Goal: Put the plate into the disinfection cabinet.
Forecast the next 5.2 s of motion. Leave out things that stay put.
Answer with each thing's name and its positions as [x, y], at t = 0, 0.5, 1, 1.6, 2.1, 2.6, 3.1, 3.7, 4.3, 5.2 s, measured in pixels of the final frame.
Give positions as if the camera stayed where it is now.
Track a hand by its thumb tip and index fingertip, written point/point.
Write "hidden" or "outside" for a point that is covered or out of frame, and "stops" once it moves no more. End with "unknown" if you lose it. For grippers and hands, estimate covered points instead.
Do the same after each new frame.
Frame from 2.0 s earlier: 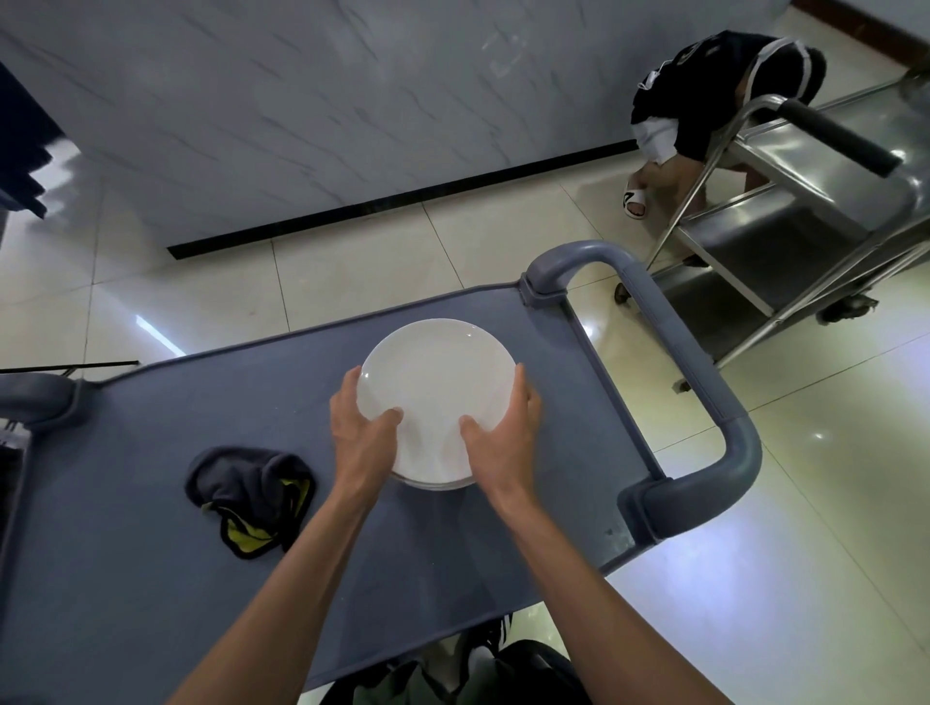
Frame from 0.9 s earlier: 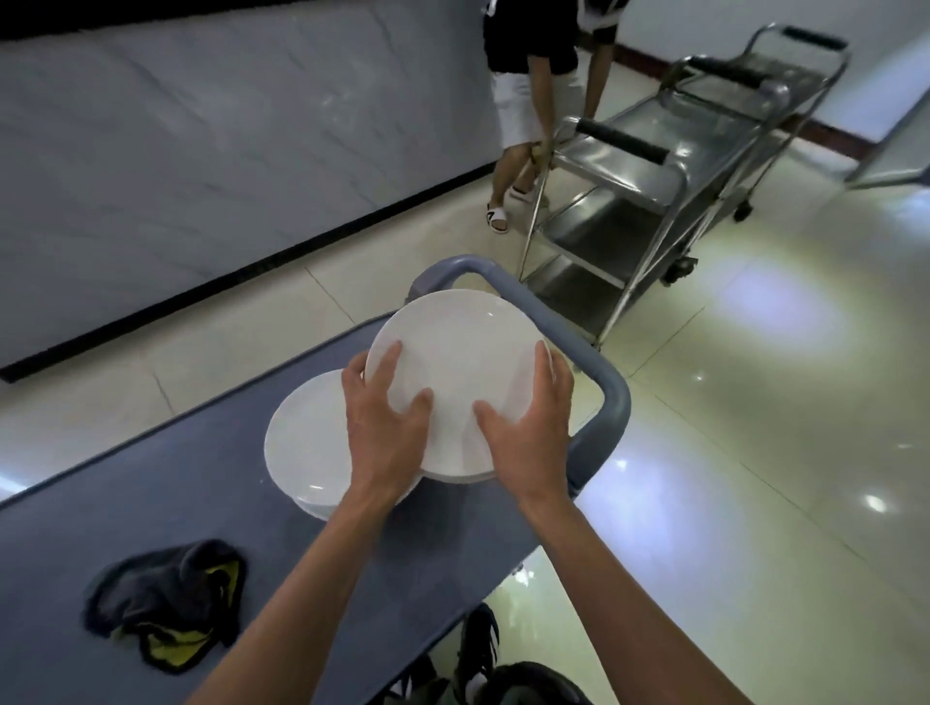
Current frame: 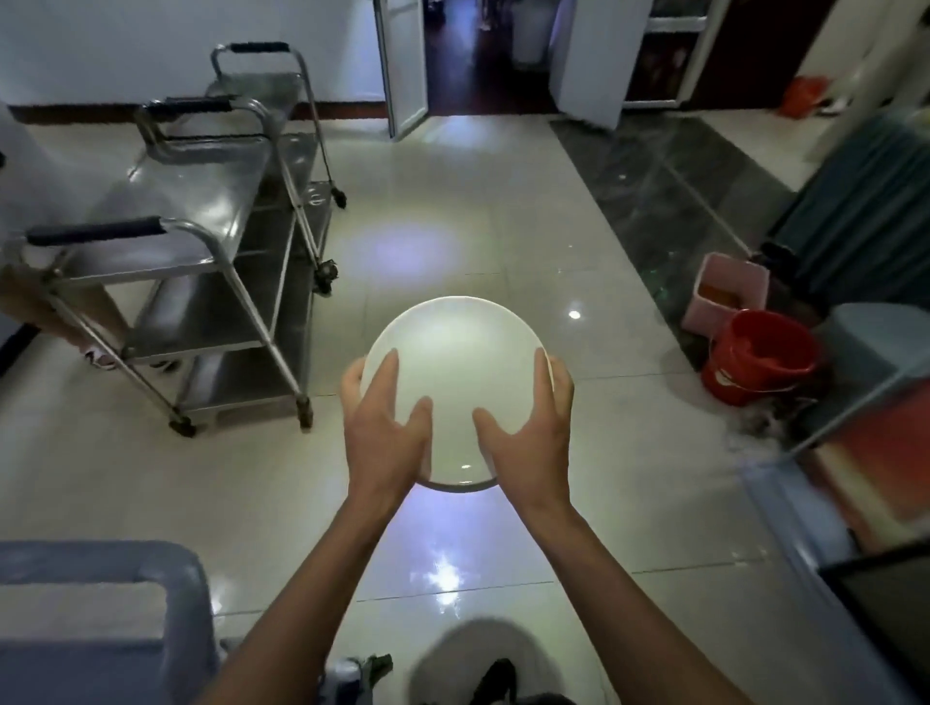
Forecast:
stack of white plates: [456, 390] [658, 344] [802, 338] outside outside outside hidden hidden hidden hidden
left hand: [421, 398]/[394, 351] [626, 340]/[620, 301] [779, 325]/[778, 288] outside outside outside unknown
right hand: [481, 408]/[543, 346] [671, 364]/[754, 337] [810, 348]/[917, 357] outside outside outside unknown

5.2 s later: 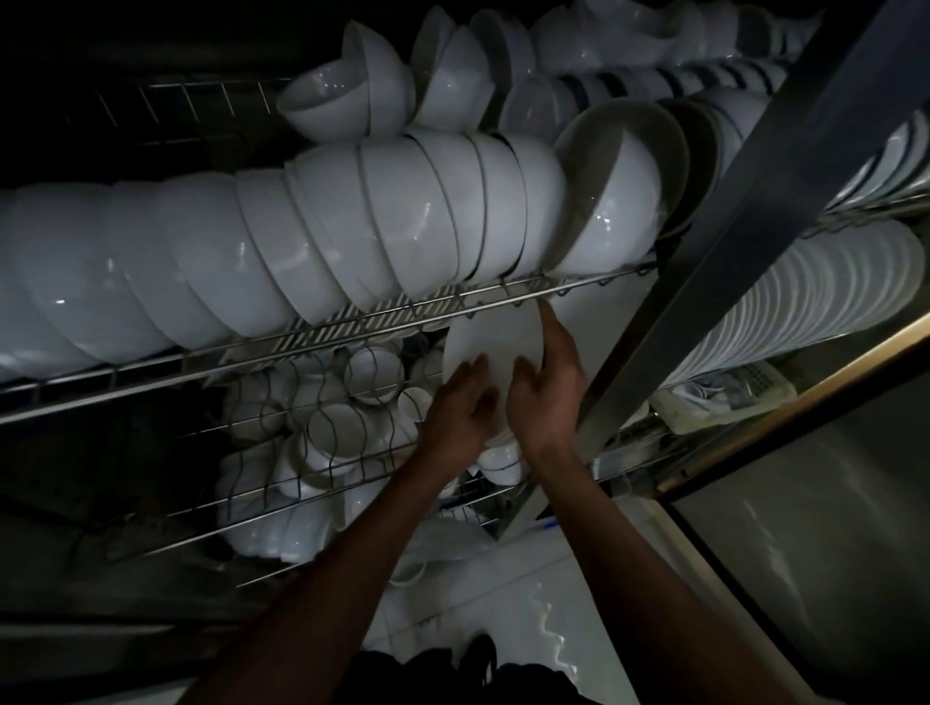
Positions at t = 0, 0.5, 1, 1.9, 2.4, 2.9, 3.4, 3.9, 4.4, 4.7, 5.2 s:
left hand: [494, 393]/[482, 357] [501, 396]/[487, 357] [496, 401]/[480, 363] [487, 412]/[479, 379] [477, 431]/[478, 402] [472, 490]/[491, 469] outside outside unknown
right hand: [529, 369]/[546, 302] [536, 360]/[549, 300] [531, 371]/[547, 300] [523, 373]/[544, 319] [521, 413]/[526, 356] [518, 507]/[518, 456] outside unknown

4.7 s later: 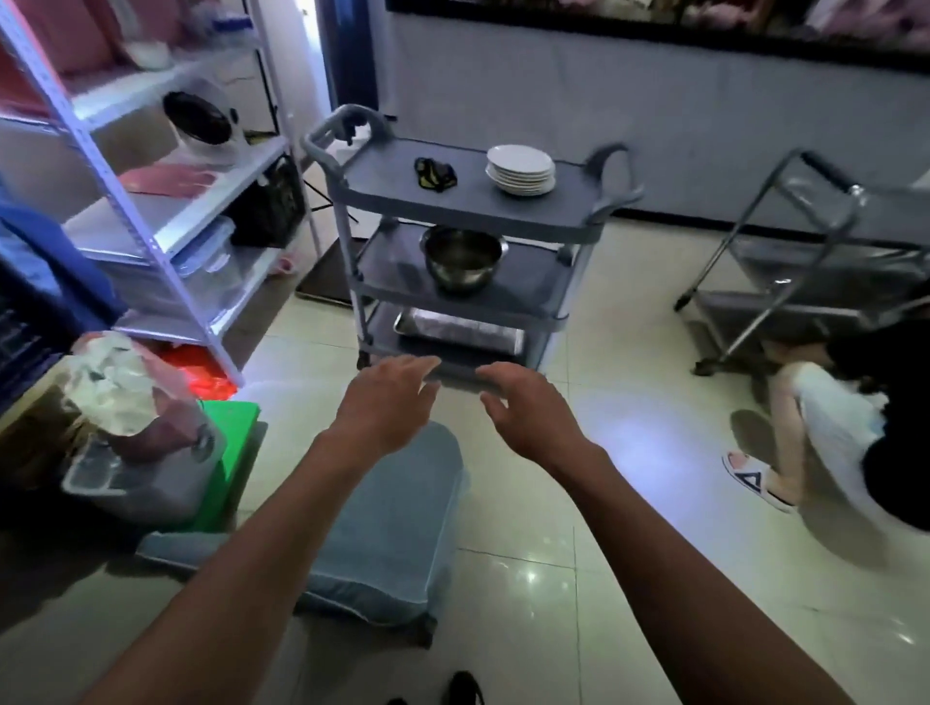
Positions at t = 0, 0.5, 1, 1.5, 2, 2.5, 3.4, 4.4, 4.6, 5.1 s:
left hand: [435, 378]/[435, 352] [600, 350]/[596, 332] [637, 302]/[627, 296] [577, 238]/[573, 226] [554, 191]/[550, 183] [527, 167]/[521, 158] [503, 167]/[499, 157] [503, 169]/[503, 159] [503, 168]/[503, 159] [502, 158]/[504, 147]
right hand: [484, 394]/[479, 367] [645, 370]/[638, 351] [680, 312]/[672, 304] [614, 236]/[610, 225] [584, 194]/[583, 186] [558, 171]/[560, 165] [539, 167]/[548, 170] [539, 161]/[549, 161] [539, 163]/[548, 160] [540, 158]/[549, 145]

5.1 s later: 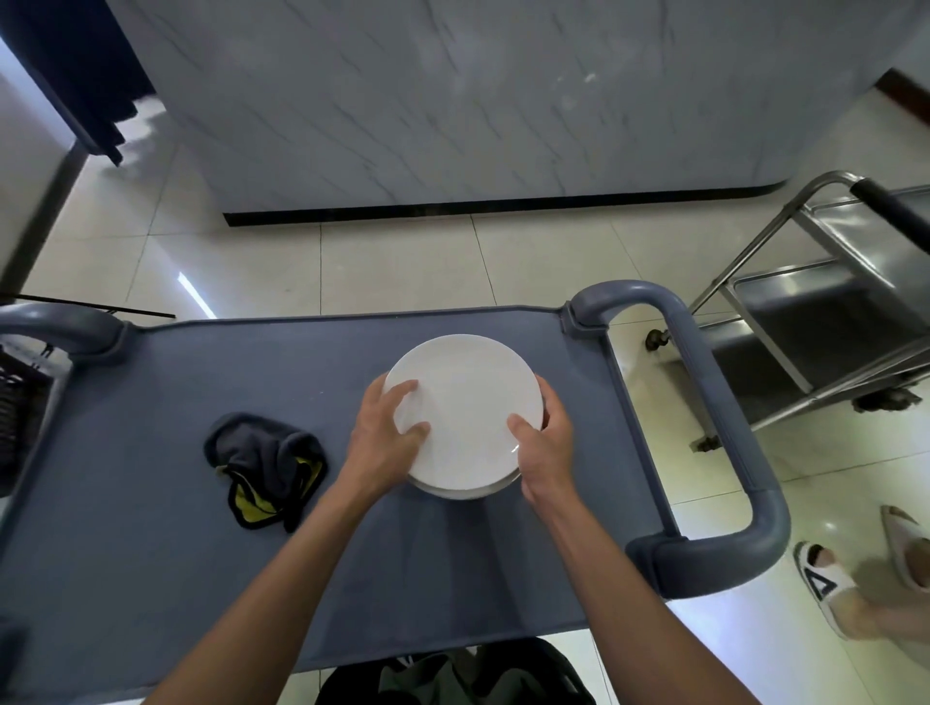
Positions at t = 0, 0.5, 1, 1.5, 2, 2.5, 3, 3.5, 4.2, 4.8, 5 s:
stack of white plates: [464, 411] [474, 407] [569, 431] [827, 600] outside outside hidden hidden hidden hidden hidden
left hand: [420, 425]/[415, 383] [423, 416]/[418, 369] [542, 437]/[523, 377] [785, 584]/[765, 500] outside outside unknown
right hand: [512, 423]/[523, 379] [525, 418]/[545, 375] [613, 445]/[666, 406] [900, 651]/outside outside outside unknown

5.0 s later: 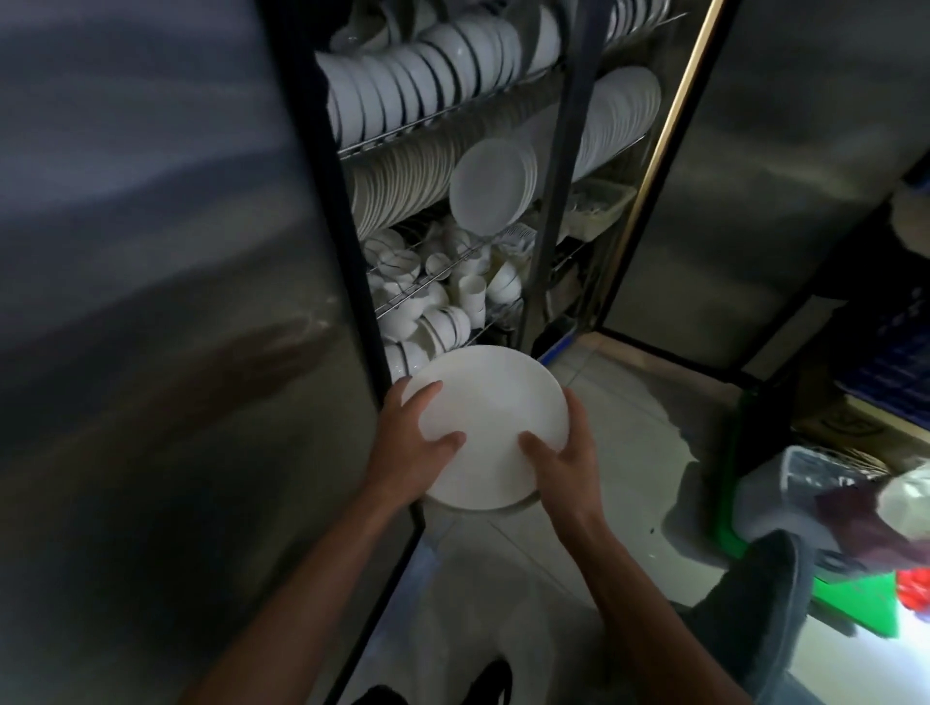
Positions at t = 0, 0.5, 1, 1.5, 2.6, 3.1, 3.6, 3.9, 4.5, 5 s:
stack of white plates: [484, 427] [540, 322] [511, 249] [482, 204] [468, 204] [461, 211] stops
left hand: [460, 434]/[436, 382] [520, 324]/[508, 286] [494, 252]/[481, 225] [474, 212]/[459, 198] [478, 226]/[459, 210] [472, 240]/[453, 220] [466, 242]/[450, 222] [465, 244]/[450, 228] [469, 239]/[464, 228] [494, 237]/[492, 228]
right hand: [526, 435]/[558, 387] [570, 317]/[608, 281] [539, 234]/[565, 197] [508, 180]/[517, 137] [488, 177]/[484, 139] [486, 191]/[482, 145] [484, 202]/[479, 160] [485, 202]/[481, 160] [491, 194]/[487, 166] [527, 217]/[521, 202]

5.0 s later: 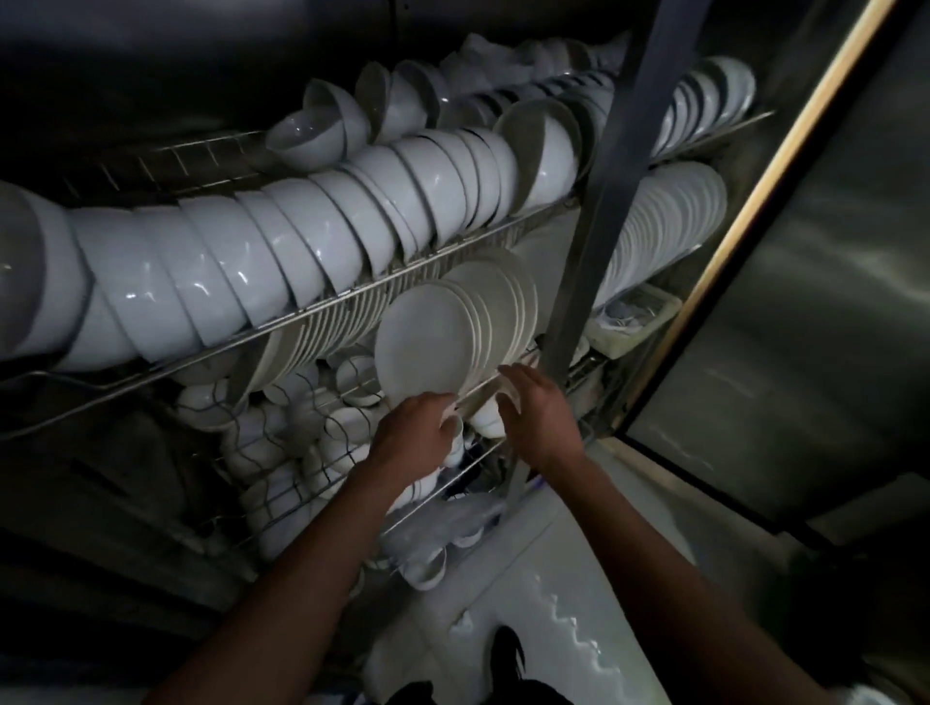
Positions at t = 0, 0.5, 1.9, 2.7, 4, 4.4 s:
left hand: [454, 416]/[458, 396] [549, 522]/[562, 498] unknown
right hand: [504, 398]/[500, 369] [605, 568]/[608, 533] unknown

